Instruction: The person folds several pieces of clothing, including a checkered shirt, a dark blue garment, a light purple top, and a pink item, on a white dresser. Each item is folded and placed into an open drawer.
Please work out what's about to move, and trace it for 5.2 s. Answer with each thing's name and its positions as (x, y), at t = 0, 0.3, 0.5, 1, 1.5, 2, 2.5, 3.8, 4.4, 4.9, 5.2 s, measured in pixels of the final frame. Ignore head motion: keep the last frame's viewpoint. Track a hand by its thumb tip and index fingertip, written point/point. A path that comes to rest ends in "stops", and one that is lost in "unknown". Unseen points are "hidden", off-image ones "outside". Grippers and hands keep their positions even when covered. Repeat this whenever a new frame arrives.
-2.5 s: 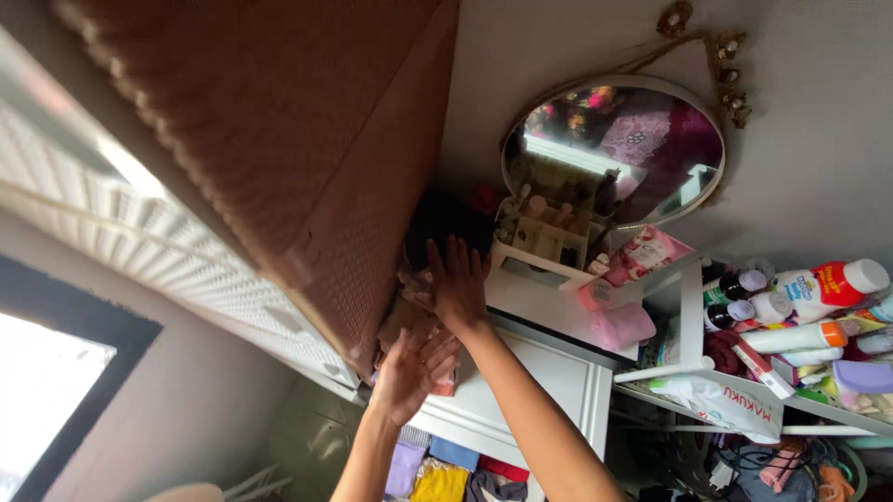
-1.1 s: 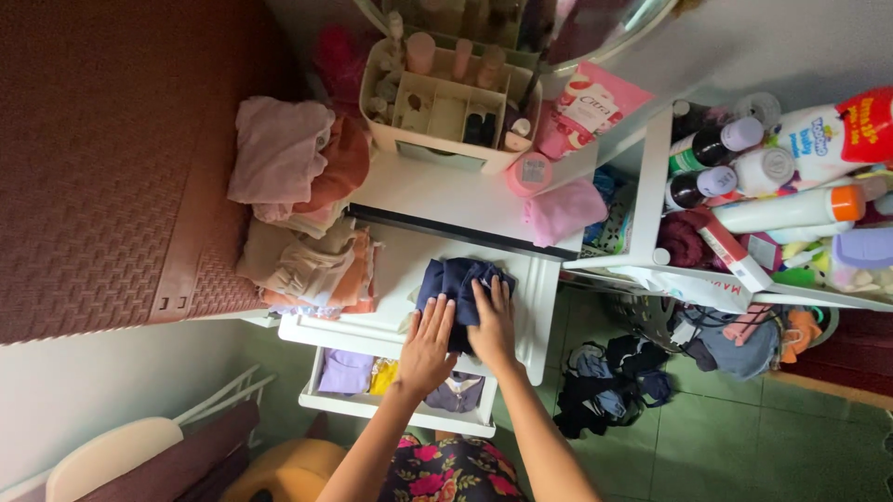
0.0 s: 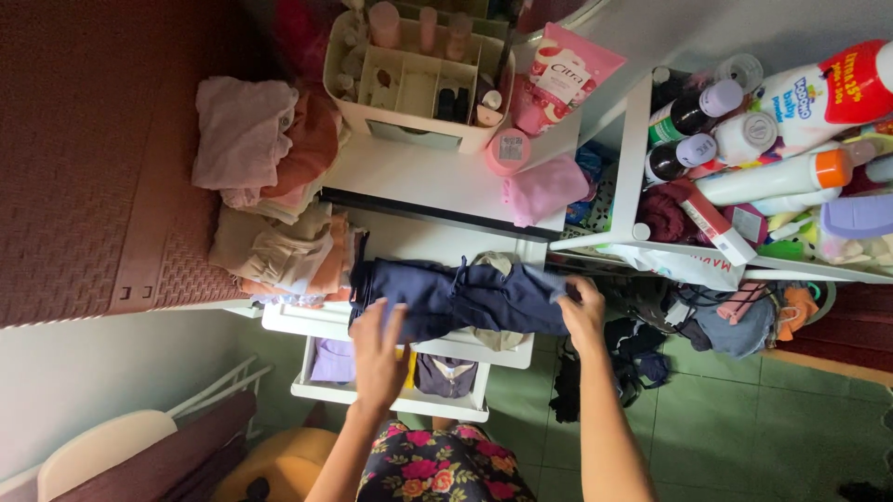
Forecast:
dark blue garment: (460, 298) (461, 298) (463, 294) (455, 299) (452, 297) (449, 296) (442, 302) (448, 299) (464, 286) (460, 292) (466, 283)
left hand: (406, 334)/(401, 302) (449, 323)/(453, 286) (444, 296)/(446, 262) (413, 311)/(411, 276) (393, 337)/(400, 341) (380, 345)/(384, 329) (378, 352)/(382, 341) (402, 322)/(385, 278) (398, 272)/(405, 265) (378, 310)/(386, 263) (379, 274)/(386, 274)
right hand: (557, 296)/(560, 276) (566, 291)/(564, 284) (568, 287)/(565, 281) (533, 280)/(533, 268) (489, 281)/(495, 274) (379, 289)/(361, 280) (369, 288)/(367, 291) (438, 271)/(433, 263) (443, 290)/(429, 286) (462, 291)/(449, 274) (467, 281)/(460, 283)

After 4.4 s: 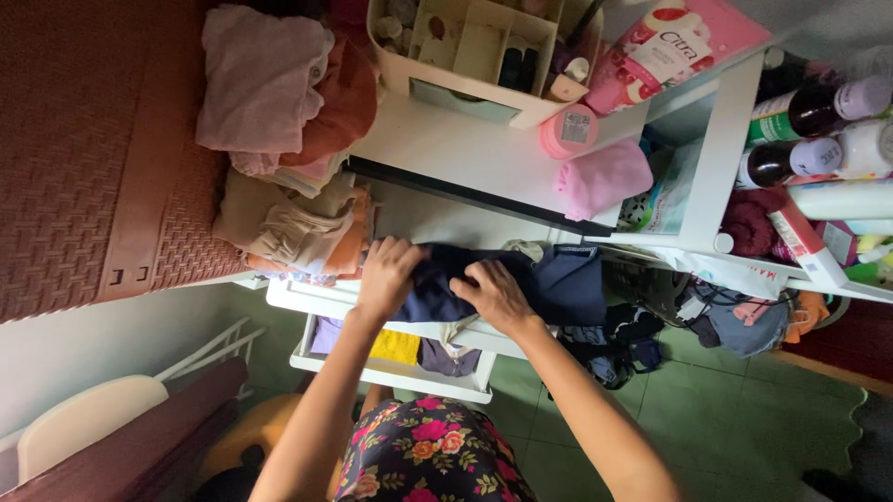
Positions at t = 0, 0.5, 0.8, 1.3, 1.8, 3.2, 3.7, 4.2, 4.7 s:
dark blue garment: (488, 283) (481, 287) (490, 280) (492, 280) (485, 283) (545, 310) (547, 305) (553, 302) (531, 303)
beige buttoned garment: (463, 330) (463, 330) (463, 330) (463, 330) (463, 330) (463, 330) (627, 358) (645, 352) (593, 369)
left hand: (417, 263)/(426, 256) (390, 300)/(403, 250) (396, 262)/(403, 263) (358, 315)/(358, 296) (400, 324)/(393, 316) (507, 356)/(509, 348) (550, 327)/(526, 311) (530, 313)/(532, 266) (511, 354)/(515, 313)
right hand: (465, 284)/(451, 280) (483, 286)/(472, 267) (490, 277)/(484, 278) (436, 321)/(426, 290) (404, 336)/(413, 293) (510, 354)/(526, 354) (564, 336)/(562, 334) (554, 314)/(565, 329) (528, 316)/(541, 314)

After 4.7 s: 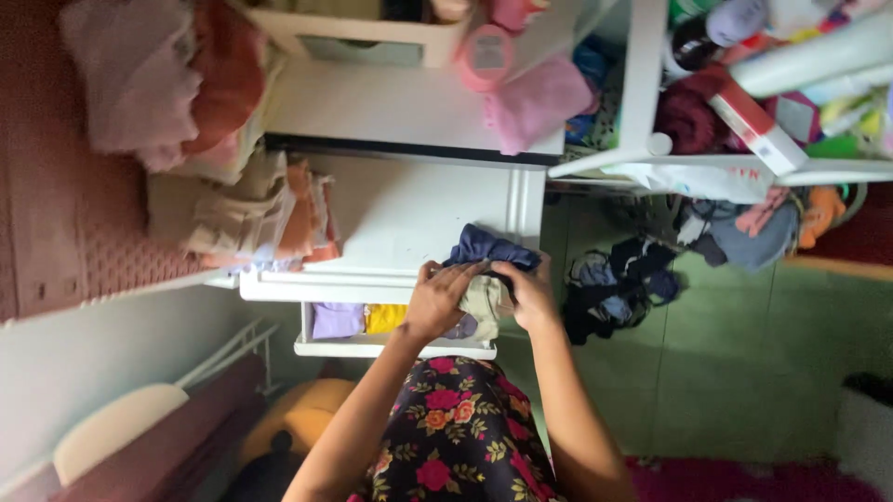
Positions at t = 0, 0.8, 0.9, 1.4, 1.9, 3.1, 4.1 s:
dark blue garment: (491, 251) (440, 368) (436, 382) (446, 354) (447, 319) (440, 320) (448, 328)
beige buttoned garment: (483, 300) (370, 363) (368, 382) (430, 386) (442, 316) hidden hidden
left hand: (482, 306)/(479, 264) (425, 383)/(424, 361) (422, 396)/(429, 368) (419, 377)/(397, 347) (437, 307)/(431, 295) (441, 327)/(441, 298) (406, 362)/(393, 326)
right hand: (488, 264)/(501, 260) (491, 366)/(483, 335) (471, 415)/(460, 362) (461, 362)/(467, 344) (465, 305)/(475, 292) (434, 328)/(445, 307) (458, 355)/(452, 327)

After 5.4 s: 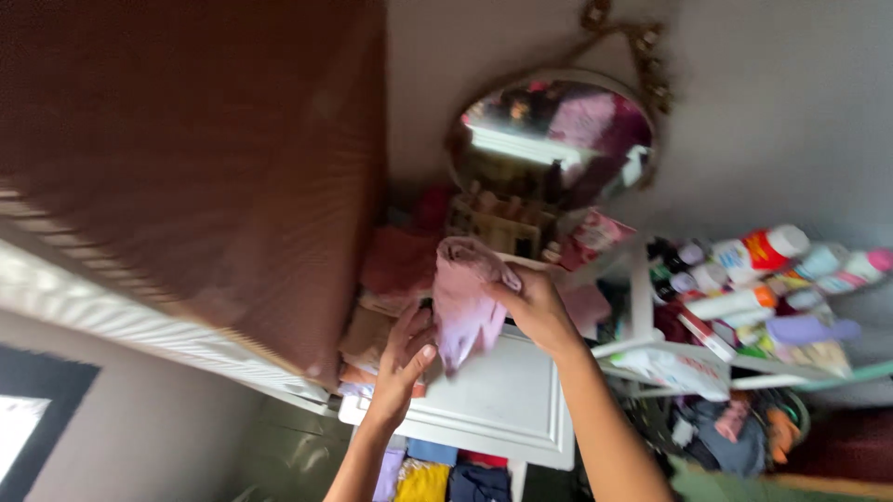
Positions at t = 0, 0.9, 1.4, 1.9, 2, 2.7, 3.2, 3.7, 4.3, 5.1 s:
light purple top: (467, 300) (507, 407) (500, 396) stops
left hand: (430, 349)/(415, 305) (474, 373)/(469, 353) (476, 420)/(467, 397) (455, 417)/(445, 387) (453, 429)/(458, 395) (472, 409)/(488, 400) (510, 399)/(508, 398) (477, 458)/(487, 459) (481, 423)/(476, 423) (516, 443)/(512, 405)
right hand: (484, 286)/(477, 275) (564, 359)/(564, 355) (520, 452)/(523, 414) (532, 461)/(532, 432) (537, 455)/(531, 438) (462, 435)/(482, 413) (534, 414)/(531, 415) (555, 468)/(547, 446) (555, 417)/(554, 418) (568, 410)/(571, 407)

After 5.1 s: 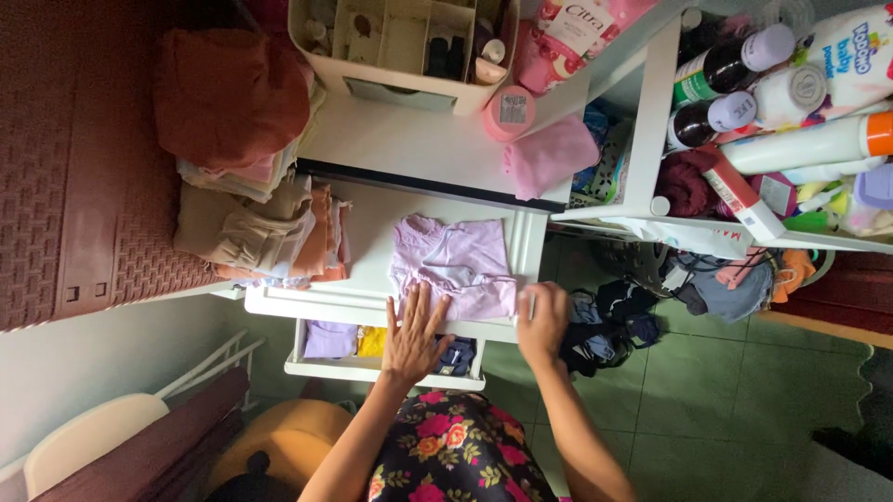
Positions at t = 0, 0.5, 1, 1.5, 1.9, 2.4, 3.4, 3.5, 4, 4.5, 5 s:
light purple top: (452, 269) (457, 272) (462, 284) (456, 285) (465, 296) (468, 272) (479, 271) (478, 271) (477, 263) (474, 258) (470, 260)
left hand: (454, 335)/(448, 295) (418, 241)/(425, 199) (432, 293)/(438, 288) (406, 326)/(431, 309) (458, 372)/(453, 369) (439, 234)/(439, 222) (446, 333)/(478, 296) (468, 339)/(489, 296) (493, 326)/(502, 284) (470, 307)/(452, 250) (443, 240)/(434, 230)
right hand: (524, 293)/(527, 291) (491, 241)/(478, 214) (502, 274)/(494, 270) (462, 341)/(468, 280) (452, 346)/(451, 329) (492, 296)/(482, 289) (508, 326)/(503, 327) (508, 328)/(504, 327) (491, 315)/(495, 313) (504, 254)/(509, 241) (495, 232)/(501, 239)

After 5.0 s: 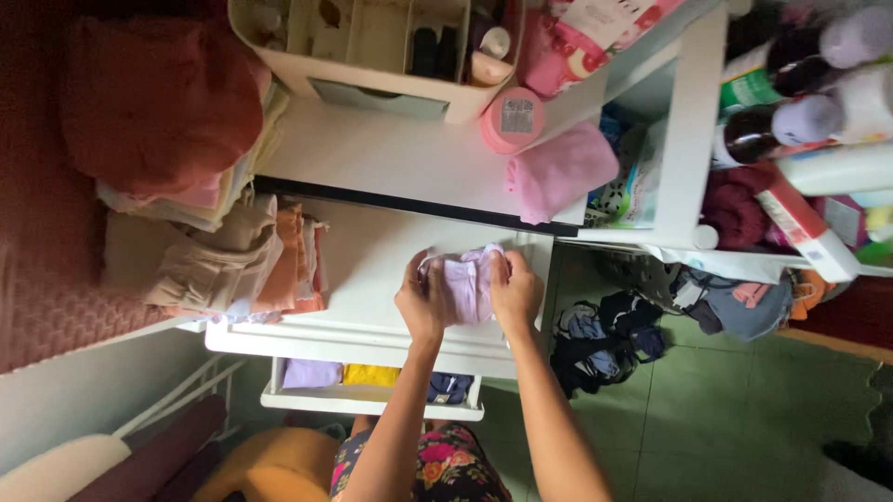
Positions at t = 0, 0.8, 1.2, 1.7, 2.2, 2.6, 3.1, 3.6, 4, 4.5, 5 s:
left hand: (435, 264)/(425, 252) (484, 316)/(484, 315) (481, 318)/(477, 320) (474, 298)/(460, 302) (460, 301)/(463, 298) (462, 301)/(464, 299) (465, 296)/(468, 298) (471, 299)/(469, 294) (472, 297)/(471, 293) (467, 297)/(467, 291) (470, 321)/(472, 318)
right hand: (495, 253)/(501, 260) (491, 307)/(497, 303) (494, 299)/(493, 292) (480, 293)/(479, 287) (473, 294)/(479, 292) (475, 294)/(476, 294) (475, 294)/(473, 296) (468, 302)/(471, 288) (479, 295)/(476, 290) (477, 293)/(476, 293) (514, 312)/(509, 302)

